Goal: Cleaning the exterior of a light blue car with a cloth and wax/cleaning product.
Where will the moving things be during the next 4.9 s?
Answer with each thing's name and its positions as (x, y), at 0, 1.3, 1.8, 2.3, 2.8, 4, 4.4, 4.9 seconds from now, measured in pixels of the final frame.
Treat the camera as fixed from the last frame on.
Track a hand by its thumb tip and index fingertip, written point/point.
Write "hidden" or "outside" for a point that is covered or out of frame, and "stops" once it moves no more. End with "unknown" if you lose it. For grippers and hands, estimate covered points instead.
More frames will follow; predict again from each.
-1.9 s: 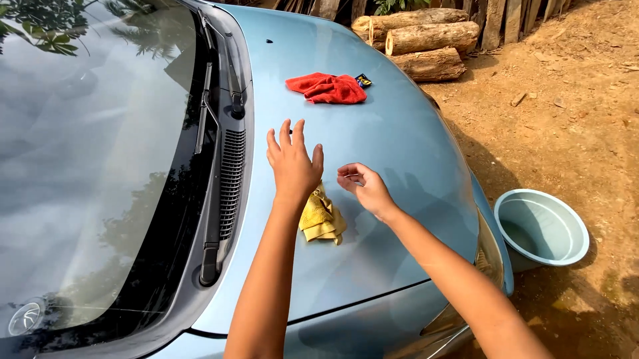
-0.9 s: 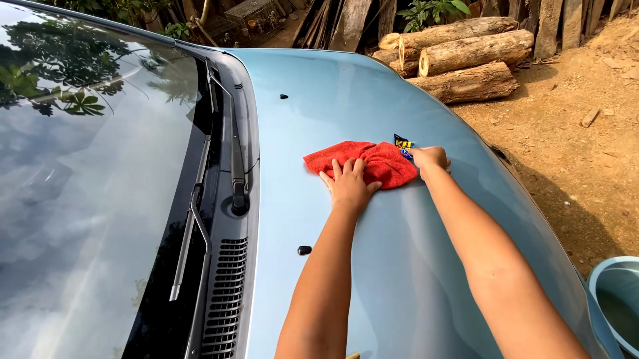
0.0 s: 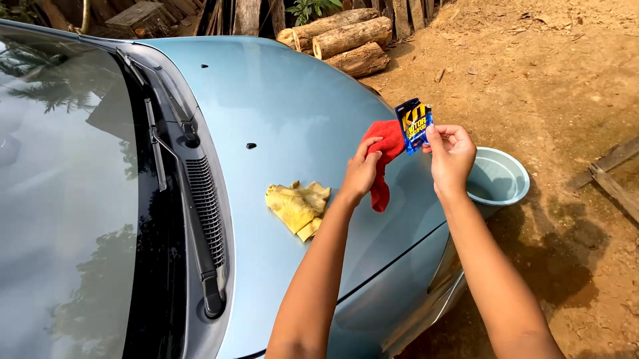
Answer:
red microfiber cloth: (384, 152) outside outside outside outside outside outside outside
blue and black wax sachet: (414, 126) outside outside outside hidden hidden hidden hidden
left hand: (378, 154)/(380, 137) outside outside outside outside outside outside unknown
right hand: (431, 129)/(433, 131) outside outside outside outside outside outside outside

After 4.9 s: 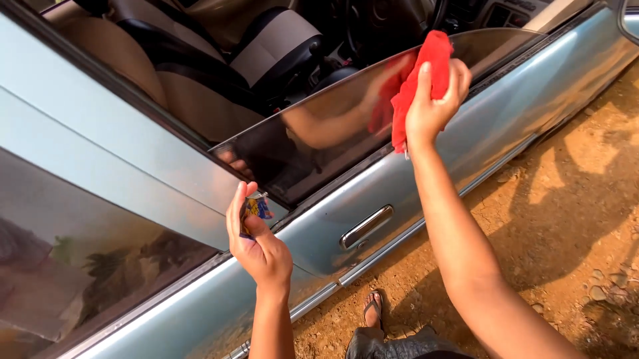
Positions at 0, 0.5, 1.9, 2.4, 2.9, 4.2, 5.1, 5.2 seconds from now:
red microfiber cloth: (419, 88) (360, 164) (551, 85) (559, 67) outside outside outside outside
blue and black wax sachet: (255, 212) (231, 215) (494, 138) (533, 96) (526, 93) (522, 128) (542, 72) (540, 71)
left hand: (255, 215)/(246, 186) (231, 215)/(208, 184) (481, 139)/(501, 109) (526, 97)/(549, 67) (520, 95)/(538, 67) (522, 121)/(536, 125) (546, 69)/(549, 63) (544, 67)/(544, 59)
right hand: (419, 72)/(432, 67) (362, 165)/(361, 148) (560, 67)/(575, 63) (540, 84)/(547, 61) (611, 25)/outside outside outside outside

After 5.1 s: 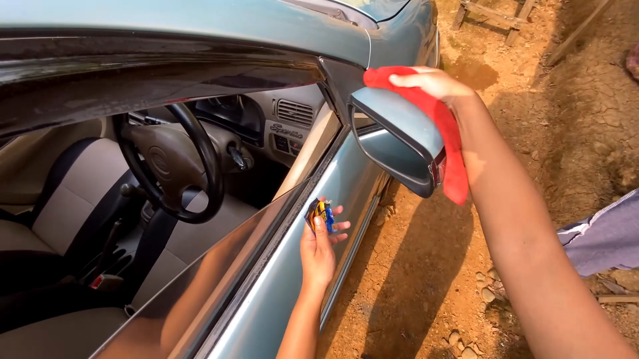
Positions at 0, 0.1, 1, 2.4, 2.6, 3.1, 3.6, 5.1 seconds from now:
red microfiber cloth: (437, 118) (441, 119) (284, 103) hidden hidden hidden hidden hidden
blue and black wax sachet: (319, 215) (317, 216) (238, 235) outside outside hidden hidden hidden
left hand: (318, 218)/(324, 200) (315, 218)/(318, 199) (245, 235)/(238, 212) outside outside unknown
right hand: (392, 82)/(379, 80) (405, 78)/(386, 78) (287, 75)/(295, 57) unknown

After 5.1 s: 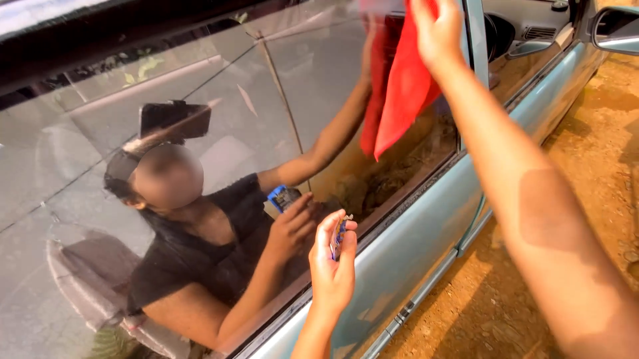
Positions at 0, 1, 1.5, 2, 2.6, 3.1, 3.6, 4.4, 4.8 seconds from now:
red microfiber cloth: hidden (455, 194) (509, 157) (506, 177) (492, 195) (471, 230) (513, 180) (532, 154) (521, 171)
blue and black wax sachet: (338, 237) (430, 238) (493, 188) (504, 191) (497, 197) (501, 208) (532, 186) (562, 146) (555, 150)
left hand: (353, 234)/(345, 216) (440, 234)/(440, 221) (501, 186)/(498, 178) (512, 188)/(506, 182) (506, 195)/(500, 189) (508, 207)/(502, 203) (539, 185)/(533, 181) (568, 143)/(560, 143) (554, 151)/(555, 141)

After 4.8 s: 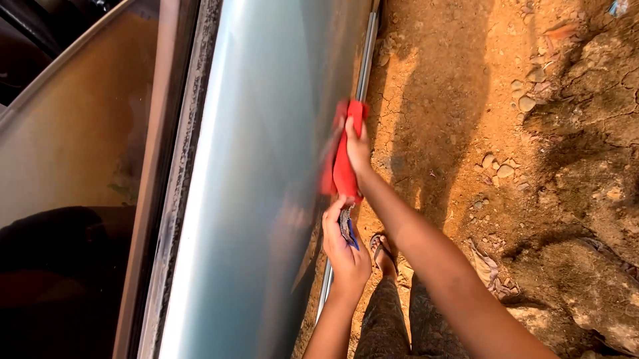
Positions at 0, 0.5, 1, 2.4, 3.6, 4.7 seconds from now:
red microfiber cloth: (346, 155) (345, 164) (374, 6) outside outside hidden
blue and black wax sachet: (348, 227) (382, 197) (385, 214) outside outside outside
left hand: (350, 220)/(345, 197) (363, 202)/(360, 162) (369, 221)/(364, 179) outside outside outside
right hand: (350, 120)/(349, 114) (355, 113)/(349, 113) outside outside outside unknown

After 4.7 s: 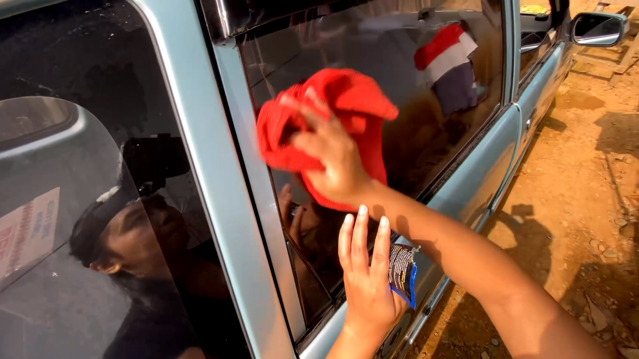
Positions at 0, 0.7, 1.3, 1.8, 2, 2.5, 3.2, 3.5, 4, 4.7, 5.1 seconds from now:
red microfiber cloth: (334, 130) (362, 50) outside outside (462, 13) (418, 51) (394, 161) (319, 196) (342, 230) (368, 268) (436, 194)
blue and black wax sachet: (402, 272) (413, 234) (447, 181) (440, 176) (445, 174) (459, 176) (363, 354) outside outside outside (399, 281)
left hand: (405, 257)/(384, 219) (399, 237)/(398, 186) (383, 142)/(375, 124) (379, 143)/(371, 125) (381, 137)/(373, 119) (448, 174)/(445, 131) (357, 341)/(352, 292) outside/(311, 317) outside/(273, 330) (340, 358)/(332, 311) (394, 278)/(386, 238)
right hand: (311, 148)/(306, 125) outside outside outside outside (391, 41)/(402, 23) (379, 123)/(390, 108) (278, 218)/(281, 190) unknown

